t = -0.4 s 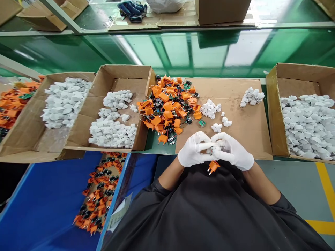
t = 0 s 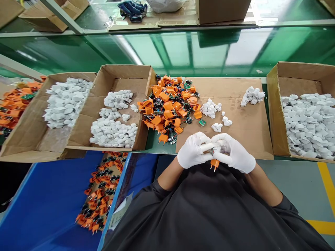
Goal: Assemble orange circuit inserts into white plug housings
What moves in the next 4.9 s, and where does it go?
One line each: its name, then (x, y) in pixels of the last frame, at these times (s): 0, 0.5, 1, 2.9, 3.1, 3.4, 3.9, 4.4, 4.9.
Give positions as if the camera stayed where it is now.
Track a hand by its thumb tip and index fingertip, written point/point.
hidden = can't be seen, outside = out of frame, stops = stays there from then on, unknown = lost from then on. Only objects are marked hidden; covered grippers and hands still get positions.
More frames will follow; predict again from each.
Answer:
orange plug insert with circuit board: (215, 163) (215, 161) (216, 159) (197, 157) (200, 159) (201, 159) (207, 162) (211, 159) (212, 159)
left hand: (217, 154)/(219, 146) (218, 154)/(220, 145) (218, 153)/(219, 141) (214, 145)/(211, 152) (213, 149)/(215, 151) (211, 146)/(214, 150) (207, 151)/(213, 153) (215, 146)/(216, 146) (216, 146)/(215, 147)
right hand: (213, 156)/(212, 144) (214, 152)/(212, 143) (215, 153)/(212, 138) (211, 153)/(207, 147) (213, 151)/(209, 147) (213, 148)/(210, 143) (213, 152)/(208, 142) (207, 152)/(203, 139) (208, 152)/(202, 140)

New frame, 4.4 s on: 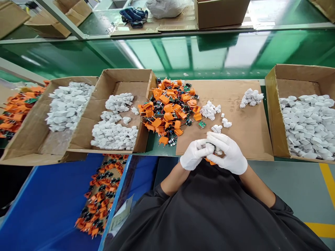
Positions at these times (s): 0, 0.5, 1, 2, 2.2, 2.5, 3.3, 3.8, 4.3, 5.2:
orange plug insert with circuit board: (210, 161) (212, 161) (212, 160) (215, 144) (216, 140) (215, 144) (210, 156) (211, 159) (210, 160) (210, 162)
white plastic housing: (216, 149) (217, 150) (217, 150) (211, 140) (210, 141) (208, 142) (212, 144) stops
left hand: (215, 148)/(216, 148) (215, 148)/(215, 149) (217, 146)/(216, 146) (213, 145)/(214, 131) (213, 144)/(214, 129) (211, 143)/(211, 130) (208, 141)/(218, 148) (208, 142)/(217, 151) (216, 148)/(210, 157) (212, 151)/(211, 140)
right hand: (207, 154)/(203, 140) (207, 154)/(202, 141) (207, 151)/(202, 140) (213, 147)/(211, 137) (213, 147)/(211, 136) (213, 147)/(209, 137) (210, 148)/(206, 139) (210, 149)/(206, 138) (208, 152)/(202, 141) (214, 149)/(207, 130)

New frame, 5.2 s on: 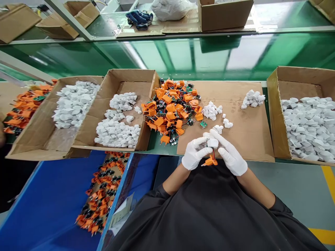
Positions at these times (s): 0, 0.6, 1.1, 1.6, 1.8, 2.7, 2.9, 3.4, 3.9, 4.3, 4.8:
white plastic housing: (213, 143) (212, 148) (212, 150) (212, 152) (212, 152) (213, 149) (213, 149) (213, 150) (211, 147) (210, 146) (211, 148)
left hand: (213, 151)/(212, 140) (217, 152)/(212, 143) (216, 154)/(215, 143) (218, 157)/(219, 148) (219, 156)/(218, 148) (218, 156)/(216, 146) (217, 158)/(217, 142) (215, 154)/(217, 144) (215, 153)/(214, 143) (213, 155)/(213, 143) (216, 159)/(217, 146)
right hand: (215, 149)/(209, 129) (213, 152)/(209, 136) (210, 154)/(206, 136) (211, 154)/(207, 142) (212, 154)/(207, 142) (212, 153)/(207, 139) (212, 154)/(208, 136) (213, 155)/(209, 138) (214, 155)/(210, 136) (212, 151)/(209, 136) (213, 144)/(207, 137)

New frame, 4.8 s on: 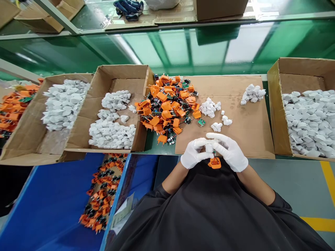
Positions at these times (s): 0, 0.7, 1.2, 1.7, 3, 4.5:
orange plug insert with circuit board: (215, 163) (206, 165) (206, 162) (208, 157) (214, 153) (204, 152)
white plastic housing: (209, 148) (207, 148) (207, 146) (208, 143) (214, 143) (203, 136)
left hand: (215, 159)/(216, 145) (210, 157)/(209, 153) (212, 153)/(212, 150) (208, 149)/(216, 142) (216, 138)/(217, 138) (211, 141)/(213, 129)
right hand: (211, 143)/(206, 136) (211, 149)/(205, 142) (210, 149)/(206, 142) (211, 146)/(206, 139) (211, 146)/(209, 135) (212, 140)/(209, 128)

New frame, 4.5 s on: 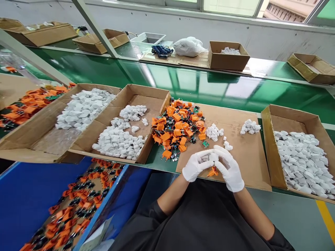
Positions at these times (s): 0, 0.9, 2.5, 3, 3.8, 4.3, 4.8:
orange plug insert with circuit board: (213, 172) (204, 107) (196, 95) stops
white plastic housing: (213, 157) (211, 102) (202, 95) stops
orange plug insert with circuit board: hidden hidden (238, 144) (243, 147) (207, 156) (208, 156) (211, 159)
white plastic housing: hidden (229, 147) (229, 147) (229, 147) (227, 141) (232, 146) (228, 148)
left hand: (215, 163)/(216, 152) (195, 147)/(204, 142) unknown
right hand: (215, 162)/(214, 150) (216, 105)/(217, 104) (244, 153)/(246, 146) (245, 158)/(248, 153) (223, 140)/(224, 140) (235, 145)/(226, 145) (231, 149)/(228, 147)

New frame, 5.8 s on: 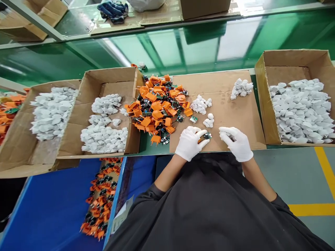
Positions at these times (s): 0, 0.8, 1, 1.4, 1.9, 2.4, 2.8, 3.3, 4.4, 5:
orange plug insert with circuit board: (202, 138) (205, 138) (208, 141) (211, 135) (210, 135) (210, 135) (206, 138) (208, 140) (205, 148) (206, 149)
white plastic housing: (224, 135) (213, 133) (212, 134) (206, 131) (205, 131) (206, 131) (207, 133) (206, 132) (201, 137) (202, 141)
left hand: (208, 139)/(206, 132) (212, 139)/(207, 123) (201, 128)/(203, 129) (201, 131)/(202, 126) (202, 133)/(200, 127) (204, 135)/(200, 129) (203, 137)/(201, 130) (208, 140)/(205, 125) (205, 143)/(203, 137) (205, 146)/(202, 137)
right hand: (221, 135)/(219, 130) (211, 135)/(210, 131) (209, 136)/(208, 132) (204, 134)/(203, 130) (203, 134)/(204, 132) (205, 133)/(205, 132) (208, 137)/(204, 131) (208, 133)/(202, 126) (199, 138)/(204, 136) (199, 142)/(202, 135)

